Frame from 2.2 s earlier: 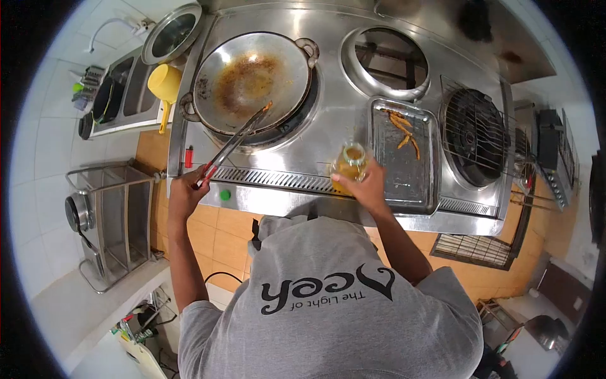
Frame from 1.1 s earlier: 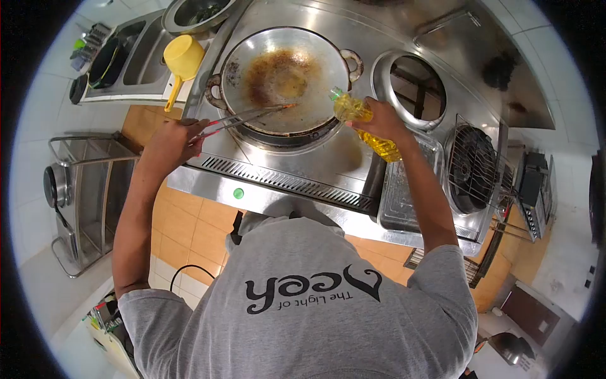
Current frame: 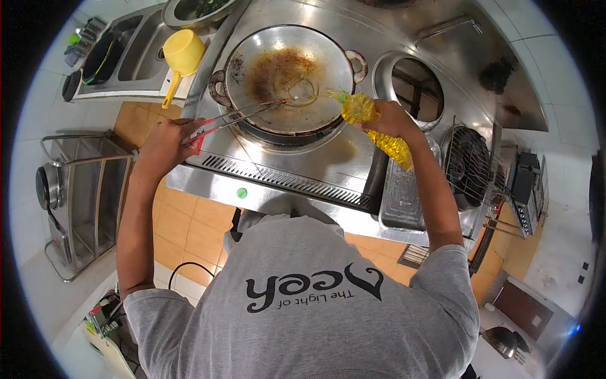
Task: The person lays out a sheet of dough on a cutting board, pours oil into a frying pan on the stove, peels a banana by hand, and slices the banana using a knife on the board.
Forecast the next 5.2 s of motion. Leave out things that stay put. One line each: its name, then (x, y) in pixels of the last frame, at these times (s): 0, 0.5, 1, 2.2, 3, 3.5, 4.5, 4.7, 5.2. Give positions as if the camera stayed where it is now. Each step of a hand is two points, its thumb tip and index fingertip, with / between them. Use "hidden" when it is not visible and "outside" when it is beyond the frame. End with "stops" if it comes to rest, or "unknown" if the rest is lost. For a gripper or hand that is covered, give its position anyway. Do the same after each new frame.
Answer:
clear plastic bottle of yellow oil: (377, 128) (379, 128) (403, 106) (389, 218) (448, 245) (464, 237) (470, 247) (468, 252) (422, 212)
metal tongs with red handles: (230, 118) (231, 117) (228, 115) (269, 124) (362, 178) (382, 280) (389, 175) (380, 172) (261, 175)
small golden fried piece: (283, 101) (285, 99) (284, 93) (318, 117) (415, 178) (452, 294) (411, 162) stops
left hand: (192, 147)/(203, 120) (192, 146)/(203, 120) (190, 145)/(198, 120) (228, 135)/(247, 114) (318, 187)/(324, 165) (374, 230)/(358, 187) (371, 187)/(377, 167) (358, 191)/(363, 168) (257, 257)/(262, 217)
right hand: (361, 127)/(375, 112) (363, 126)/(377, 111) (389, 105)/(403, 93) (375, 221)/(391, 202) (439, 249)/(453, 235) (461, 238)/(469, 231) (468, 249)/(476, 241) (463, 252)/(473, 242) (403, 223)/(422, 196)

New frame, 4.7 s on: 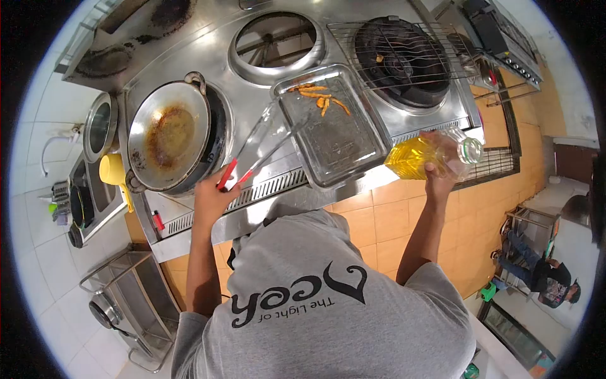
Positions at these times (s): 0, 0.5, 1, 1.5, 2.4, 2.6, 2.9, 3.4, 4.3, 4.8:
clear plastic bottle of yellow oil: (433, 156) (274, 168) (215, 246) (230, 266) (229, 232) (227, 231) (210, 253) (203, 327) (192, 314) (211, 279)
metal tongs with red handles: (262, 149) (157, 231) (155, 234) (160, 232) (162, 240) stops
green bottle cap: (196, 238) (196, 238) (196, 238) (196, 238) (196, 242) (195, 244) (187, 265) (235, 337) (235, 337) (263, 271)
left hand: (239, 186)/(231, 163) (180, 287)/(184, 254) (185, 253)/(174, 254) (178, 253)/(158, 251) (198, 246)/(192, 237) (198, 246)/(189, 240) (183, 278)/(170, 269) (186, 346)/(182, 340) (256, 320)/(257, 318) (273, 265)/(268, 267)
right hand: (419, 162)/(436, 137) (261, 195)/(263, 151) (214, 265)/(208, 233) (224, 282)/(223, 252) (229, 253)/(219, 221) (230, 251)/(217, 221) (219, 266)/(201, 243) (213, 337)/(197, 322) (201, 319)/(187, 313) (218, 282)/(205, 276)

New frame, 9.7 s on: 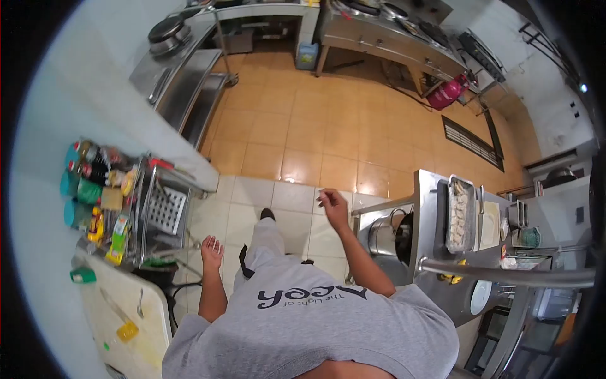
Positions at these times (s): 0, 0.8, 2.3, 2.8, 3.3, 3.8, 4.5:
left hand: (207, 237)/(209, 236) (317, 71)/(318, 74) (328, 52)/(327, 56) (358, 55)/(357, 59) (406, 109)/(403, 111) (434, 149)/(431, 151) (480, 179)/(477, 177)
right hand: (320, 195)/(318, 192) (375, 160)/(375, 160) (375, 27)/(373, 29) (372, 18)/(372, 24) (372, 55)/(375, 61) (399, 97)/(400, 102) (452, 188)/(446, 198)

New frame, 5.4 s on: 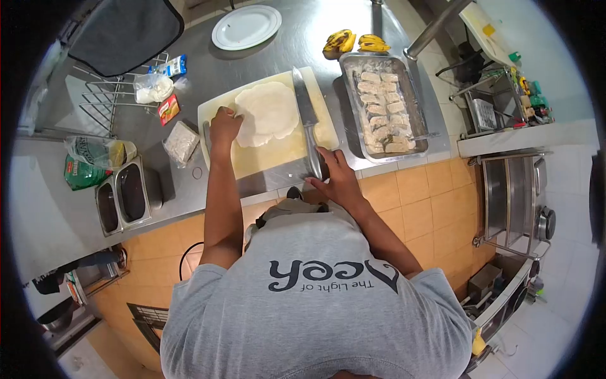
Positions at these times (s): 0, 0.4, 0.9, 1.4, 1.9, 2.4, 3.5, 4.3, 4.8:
round white dough sheet: (267, 113) (266, 114) (260, 116) (243, 129) (249, 116) (257, 121) (260, 124) stops
left hand: (242, 117)/(229, 113) (236, 104)/(230, 108) (232, 117)/(223, 112) (231, 135)/(229, 123) (216, 107)/(212, 101) (237, 154)/(237, 147) (254, 160)/(254, 149) (267, 168)/(267, 155) (282, 144)/(273, 127)
right hand: (312, 180)/(321, 148) (320, 170)/(328, 138) (273, 163)/(270, 136) (260, 138)/(256, 128) (264, 90)/(263, 84) (283, 146)/(279, 144) (283, 143)/(276, 138) (307, 138)/(299, 128) (376, 49)/(373, 40)

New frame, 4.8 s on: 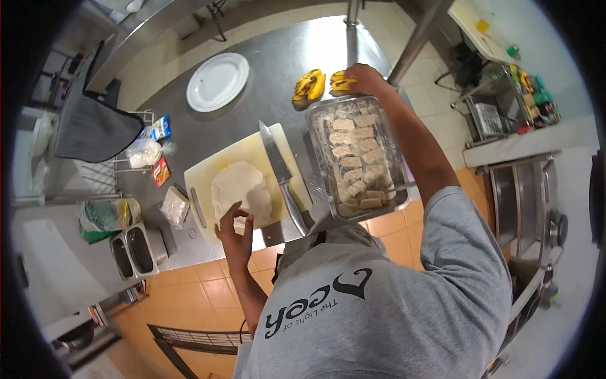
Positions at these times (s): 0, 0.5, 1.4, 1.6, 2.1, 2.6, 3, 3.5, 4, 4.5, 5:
yellow banana: (345, 86) (341, 77) (282, 219) (278, 230) (271, 226) (265, 217) (264, 213) (261, 228) (255, 237) (268, 228) (285, 237)
left hand: (252, 219)/(242, 204) (264, 201)/(254, 190) (265, 208)/(275, 205) (262, 220)/(271, 216) (253, 216)/(266, 216) (250, 212)/(262, 209) (247, 213)/(258, 212) (253, 221)/(263, 219) (237, 212)/(246, 215) (219, 207)/(229, 201) (226, 204)/(231, 193)
right hand: (350, 86)/(345, 76) (345, 84)/(338, 73) (273, 231)/(279, 209) (269, 239)/(274, 220) (266, 235)/(272, 218) (261, 225)/(269, 209) (261, 224)/(271, 208) (256, 236)/(263, 221) (253, 243)/(257, 228) (266, 233)/(274, 215) (280, 251)/(293, 232)

